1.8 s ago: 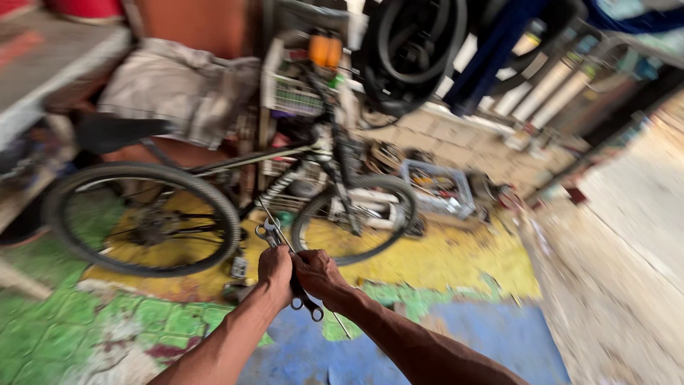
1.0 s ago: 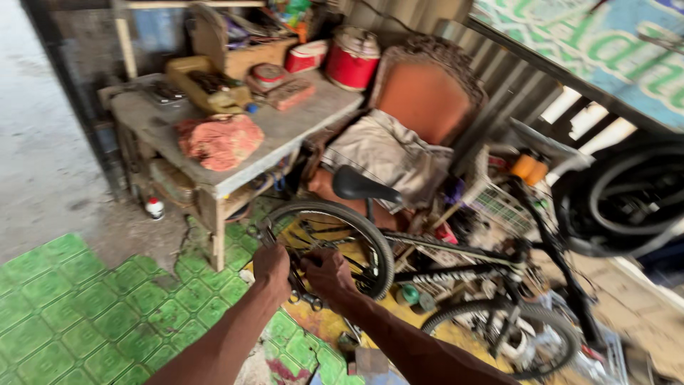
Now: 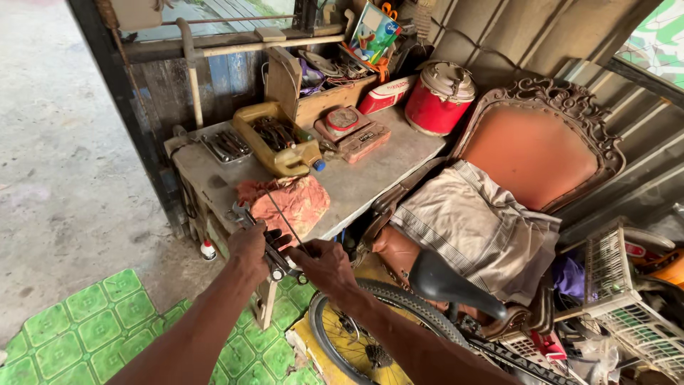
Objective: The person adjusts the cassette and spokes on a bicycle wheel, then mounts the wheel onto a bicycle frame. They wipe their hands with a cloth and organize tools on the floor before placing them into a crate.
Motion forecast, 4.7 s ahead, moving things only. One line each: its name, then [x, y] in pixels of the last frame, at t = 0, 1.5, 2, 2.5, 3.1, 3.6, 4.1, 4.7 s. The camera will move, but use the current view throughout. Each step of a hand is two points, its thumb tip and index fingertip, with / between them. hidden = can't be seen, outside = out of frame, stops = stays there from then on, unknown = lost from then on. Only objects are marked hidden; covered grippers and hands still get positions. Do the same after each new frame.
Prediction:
bunch of metal wrenches: [263, 245] [198, 163] [205, 153] [246, 152] [261, 140] [263, 144] [250, 135] [250, 135]
thin bent metal rod: [286, 221] [235, 152] [234, 152] [263, 144] [287, 156] [284, 156] [285, 154] [315, 193]
left hand: [264, 222]/[268, 226] [196, 148]/[203, 155] [205, 141]/[214, 147] [245, 142]/[251, 144] [265, 137]/[265, 135] [268, 134]/[272, 136] [278, 139]/[277, 146] [320, 176]/[319, 185]
right hand: [291, 253]/[295, 257] [228, 158]/[232, 158] [228, 157]/[234, 158] [260, 144]/[265, 148] [282, 156]/[285, 159] [280, 158]/[280, 158] [286, 156]/[286, 161] [311, 185]/[310, 190]

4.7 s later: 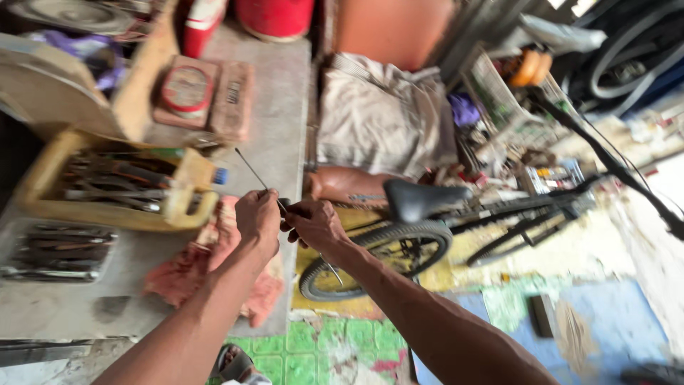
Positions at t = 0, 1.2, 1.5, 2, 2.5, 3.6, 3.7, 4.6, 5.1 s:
thin bent metal rod: [289, 214] [588, 354] [614, 375] outside outside outside outside [597, 273] [563, 276]
left hand: [274, 190]/[278, 199] [591, 328]/[588, 336] [622, 353]/[617, 358] [682, 374]/[678, 378] outside outside outside [600, 276]/[598, 279] [566, 276]/[564, 281]
right hand: [285, 213]/[282, 216] [591, 361]/[575, 357] [617, 384]/[599, 379] outside outside outside outside [578, 305]/[575, 306] [530, 326]/[541, 320]

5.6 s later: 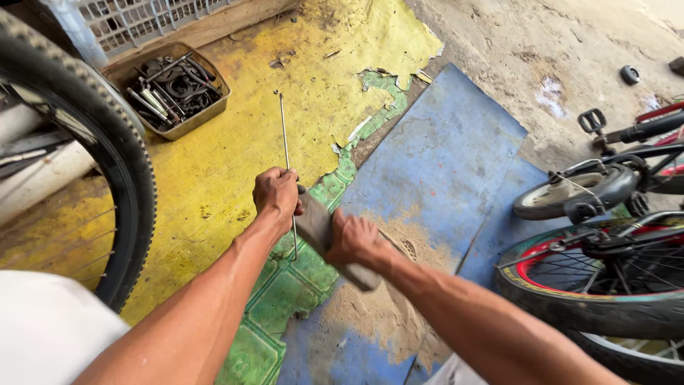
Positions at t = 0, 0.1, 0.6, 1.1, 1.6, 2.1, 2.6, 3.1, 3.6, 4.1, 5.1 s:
thin bent metal rod: [289, 175] [292, 169] [356, 76] outside outside outside outside outside hidden hidden hidden
wooden block: [335, 242] [342, 227] [456, 140] outside outside outside [266, 34] [245, 57] [247, 59] [249, 70] [247, 42]
left hand: [292, 168]/[296, 182] [298, 162]/[302, 176] [367, 64]/[371, 93] outside outside outside outside outside outside outside outside
right hand: [329, 258]/[342, 221] [334, 241]/[352, 204] [462, 170]/[463, 114] outside outside outside [283, 51]/[242, 21] [263, 64]/[220, 45] [263, 68]/[220, 45] [248, 75]/[220, 56] outside

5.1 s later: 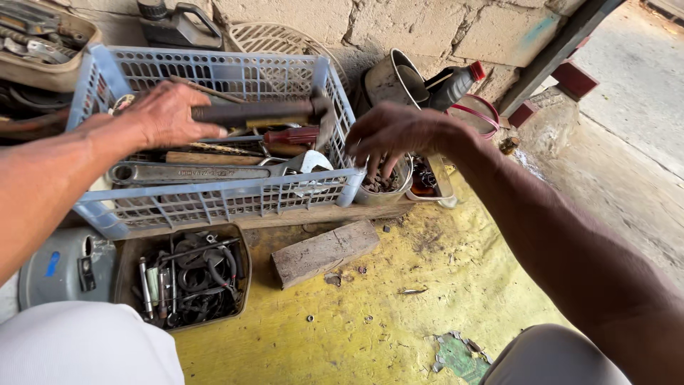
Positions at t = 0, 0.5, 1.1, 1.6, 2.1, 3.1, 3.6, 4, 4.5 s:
claw hammer with dark handle: [251, 111] [239, 150] stops
yellow-handled wire brush: [237, 104] [237, 104] [241, 123] [244, 130] [244, 130] [229, 131] [239, 135] stops
gray metal tube with flared end: [179, 104] [179, 104] [179, 104] [232, 108] [216, 122] [196, 117] stops
left hand: [217, 138]/[207, 124] [221, 173]/[209, 154] [217, 138]/[216, 117] [217, 120]/[216, 108] [206, 124]/[198, 114] [282, 142]/[264, 137] [239, 117]/[233, 127] [159, 134]/[156, 124] [273, 123]/[269, 111]
right hand: [350, 151]/[347, 157] [335, 120]/[331, 117] [330, 130]/[322, 127] [328, 128]/[329, 131] [335, 122]/[327, 127] [332, 117]/[326, 123] [332, 116]/[326, 122] [330, 114]/[326, 121] [316, 120]/[313, 118]

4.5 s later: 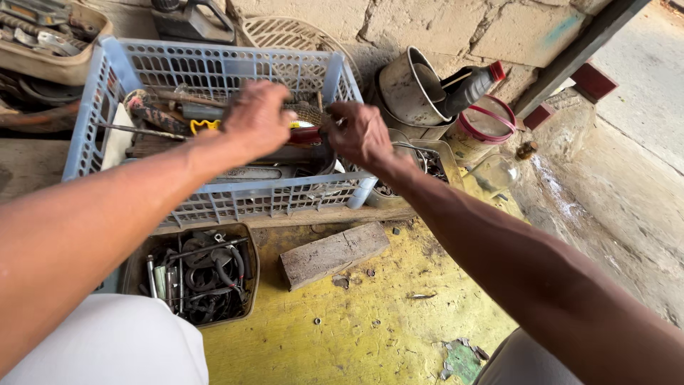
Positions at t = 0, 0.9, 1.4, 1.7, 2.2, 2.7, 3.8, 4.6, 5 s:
corked glass bottle: [497, 172] [497, 172] [497, 172] [497, 172] [497, 172] [497, 172] [497, 172] [497, 172] [471, 191]
left hand: [285, 121]/[282, 108] [371, 218]/[370, 186] [500, 283]/[470, 245] outside/[641, 295] outside outside outside [544, 191]/[512, 174] [495, 210]/[464, 174]
right hand: [330, 118]/[326, 116] [412, 236]/[413, 226] [599, 296]/[585, 309] outside outside outside outside [507, 201]/[499, 163] [472, 216]/[458, 175]

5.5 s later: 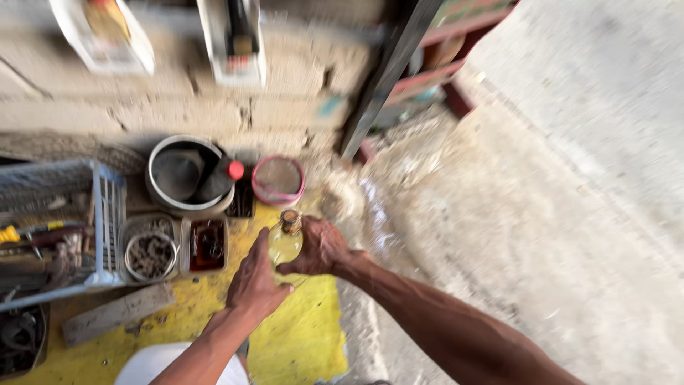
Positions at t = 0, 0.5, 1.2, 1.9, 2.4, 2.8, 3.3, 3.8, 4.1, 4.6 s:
corked glass bottle: [285, 244] [234, 150] hidden hidden hidden hidden hidden hidden hidden hidden
left hand: [293, 285]/[263, 226] [296, 208]/[184, 93] unknown
right hand: [284, 271]/[292, 227] [227, 209]/[269, 130] unknown

